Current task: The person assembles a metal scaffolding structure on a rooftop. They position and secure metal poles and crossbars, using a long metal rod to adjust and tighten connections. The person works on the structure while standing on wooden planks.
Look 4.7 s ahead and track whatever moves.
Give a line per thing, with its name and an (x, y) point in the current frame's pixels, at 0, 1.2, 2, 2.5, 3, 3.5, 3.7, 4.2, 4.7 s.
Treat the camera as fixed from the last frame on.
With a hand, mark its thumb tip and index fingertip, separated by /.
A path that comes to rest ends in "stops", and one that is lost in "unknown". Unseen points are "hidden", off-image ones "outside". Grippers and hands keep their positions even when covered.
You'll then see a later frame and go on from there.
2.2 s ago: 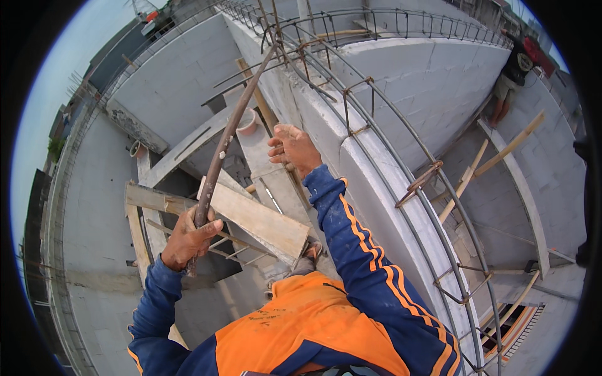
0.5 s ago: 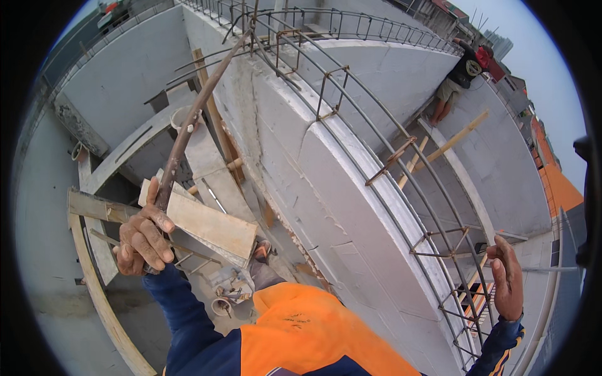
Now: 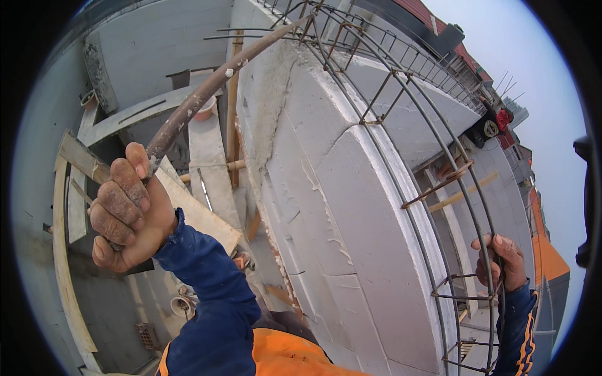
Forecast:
rusty metal rebar bending bar: (202, 94) (242, 154) (272, 153) (260, 101) (257, 86) (271, 89) (260, 83) (198, 58) (222, 85)
left hand: (106, 250)/(134, 243) (197, 273)/(211, 268) (247, 272)/(262, 265) (177, 270)/(208, 254) (235, 217)/(230, 223) (282, 249)/(251, 245) (247, 203)/(218, 210) (115, 106)/(95, 118) (142, 149)/(126, 171)
right hand: (501, 233)/(475, 243) (519, 225)/(507, 255) (521, 230)/(504, 262) (497, 239)/(481, 261) (486, 217)/(458, 223) (472, 170)/(441, 170) (456, 171)/(433, 170) (451, 172)/(433, 175) (457, 169)/(455, 198)

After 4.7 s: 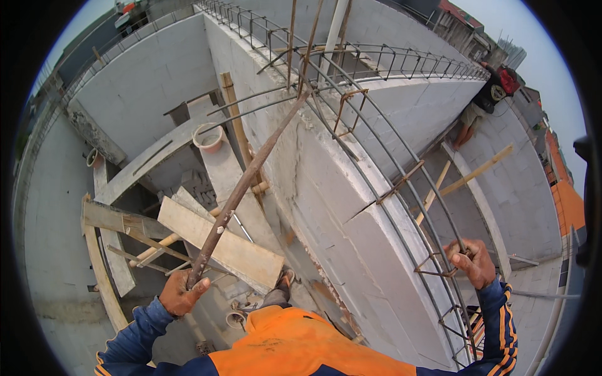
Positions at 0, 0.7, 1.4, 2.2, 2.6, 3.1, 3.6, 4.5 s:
rusty metal rebar bending bar: (241, 188) (250, 195) (251, 192) (213, 206) (135, 163) (131, 199) (101, 191) (224, 45)
left hand: (206, 282)/(195, 291) (235, 301)/(218, 305) (242, 289)/(226, 299) (212, 290)/(208, 296) (196, 251)/(192, 263) (178, 240)/(182, 250) (147, 228)/(156, 232) (229, 36)/(237, 33)
right hand: (455, 257)/(456, 263) (452, 254)/(466, 265) (453, 258)/(466, 264) (488, 243)/(466, 239) (538, 252)/(541, 249) (460, 223)/(473, 213) (461, 219)/(471, 227) (486, 258)/(478, 278)

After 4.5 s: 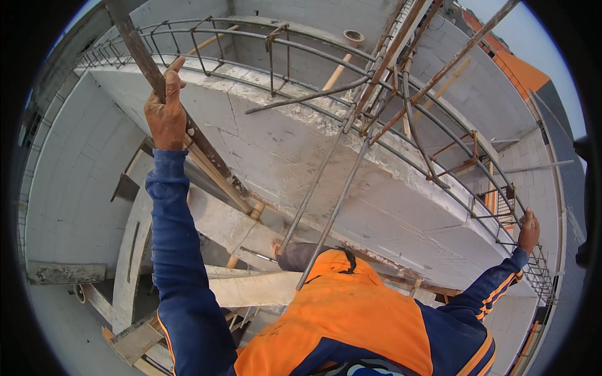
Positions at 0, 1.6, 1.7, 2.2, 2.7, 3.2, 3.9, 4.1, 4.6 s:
rusty metal rebar bending bar: (169, 96) (215, 39) (216, 39) (236, 49) (218, 36) (209, 1) (179, 39) (185, 57) (174, 43)
left hand: (175, 75)/(179, 62) (241, 28)/(238, 34) (234, 37)/(230, 42) (226, 60)/(234, 59) (198, 55)/(215, 50) (204, 9)/(209, 25) (178, 14)/(187, 14) (173, 19)/(180, 21) (179, 16)/(190, 17)
right hand: (530, 209)/(524, 220) (521, 236)/(531, 232) (518, 244)/(528, 241) (192, 140)/(219, 131) (341, 156)/(367, 144) (488, 188)/(483, 226) (479, 155)/(482, 160) (479, 151)/(480, 158) (435, 171)/(473, 165)

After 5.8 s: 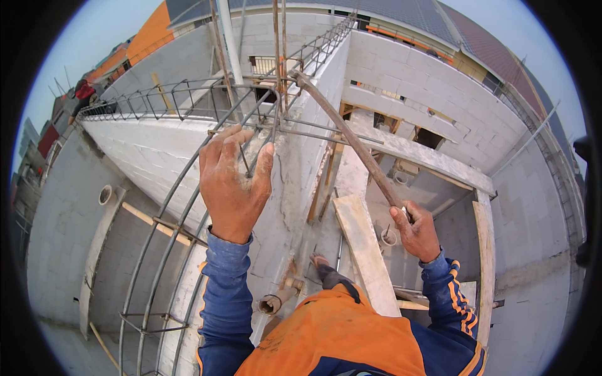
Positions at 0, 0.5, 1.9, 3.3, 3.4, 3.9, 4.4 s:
rusty metal rebar bending bar: (359, 150) (364, 135) (385, 111) (362, 116) (359, 117) (353, 113) (341, 111)
left hand: (274, 153)/(252, 137) (376, 130)/(376, 137) (355, 105)/(347, 103) (276, 97)/(256, 87) (274, 99)/(254, 83) (271, 101)/(258, 79) (276, 104)/(259, 80)
right hand: (391, 210)/(397, 213) (397, 181)/(402, 178) (443, 152)/(452, 155) (414, 149)/(421, 150) (410, 149)/(417, 151) (403, 142)/(408, 142) (382, 136)/(387, 138)

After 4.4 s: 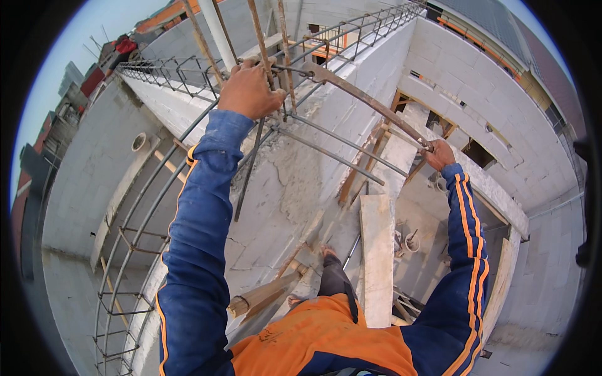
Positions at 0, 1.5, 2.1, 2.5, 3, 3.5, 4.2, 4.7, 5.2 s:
rusty metal rebar bending bar: (380, 108) (363, 95) (386, 123) (439, 176) (372, 198) (329, 210) (331, 218) (330, 218) (351, 195)
left hand: (281, 96)/(265, 63) (262, 123)/(234, 120) (269, 127)/(242, 105) (254, 194)/(238, 167) (247, 196)/(241, 183) (239, 204)/(235, 187) (203, 197)/(202, 190) (229, 204)/(219, 194) (229, 205)/(220, 195)
right hand: (422, 150)/(427, 153) (404, 127)/(405, 128) (408, 187)/(414, 192) (408, 235)/(407, 242) (359, 272)/(363, 273) (348, 274)/(357, 276) (345, 280)/(354, 283) (341, 281)/(351, 283) (364, 262)/(374, 265)

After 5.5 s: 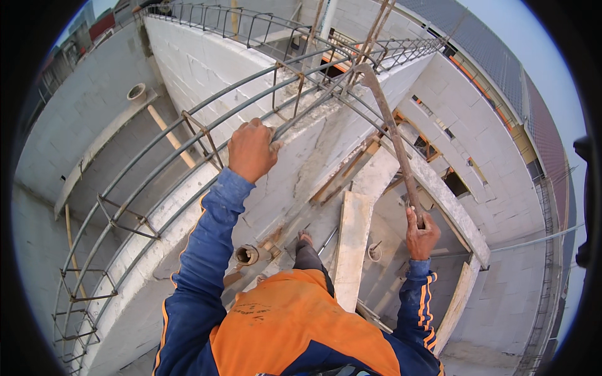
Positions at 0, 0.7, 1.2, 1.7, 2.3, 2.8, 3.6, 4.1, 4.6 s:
rusty metal rebar bending bar: (402, 155) (402, 150) (384, 162) (393, 195) (392, 195) (385, 193) (375, 196) (372, 200) (397, 190)
left hand: (279, 145)/(271, 133) (281, 145)/(271, 137) (281, 143)/(270, 139) (275, 144)/(270, 140) (281, 142)/(271, 138) (270, 142)/(270, 136) (268, 140)/(265, 129) (268, 140)/(267, 129) (275, 133)/(264, 130)
right hand: (410, 209)/(417, 223) (423, 205)/(435, 204) (395, 230)/(408, 221) (397, 235)/(400, 205) (395, 232)/(400, 204) (386, 235)/(393, 208) (368, 242)/(374, 228) (362, 245)/(365, 241) (399, 229)/(394, 227)

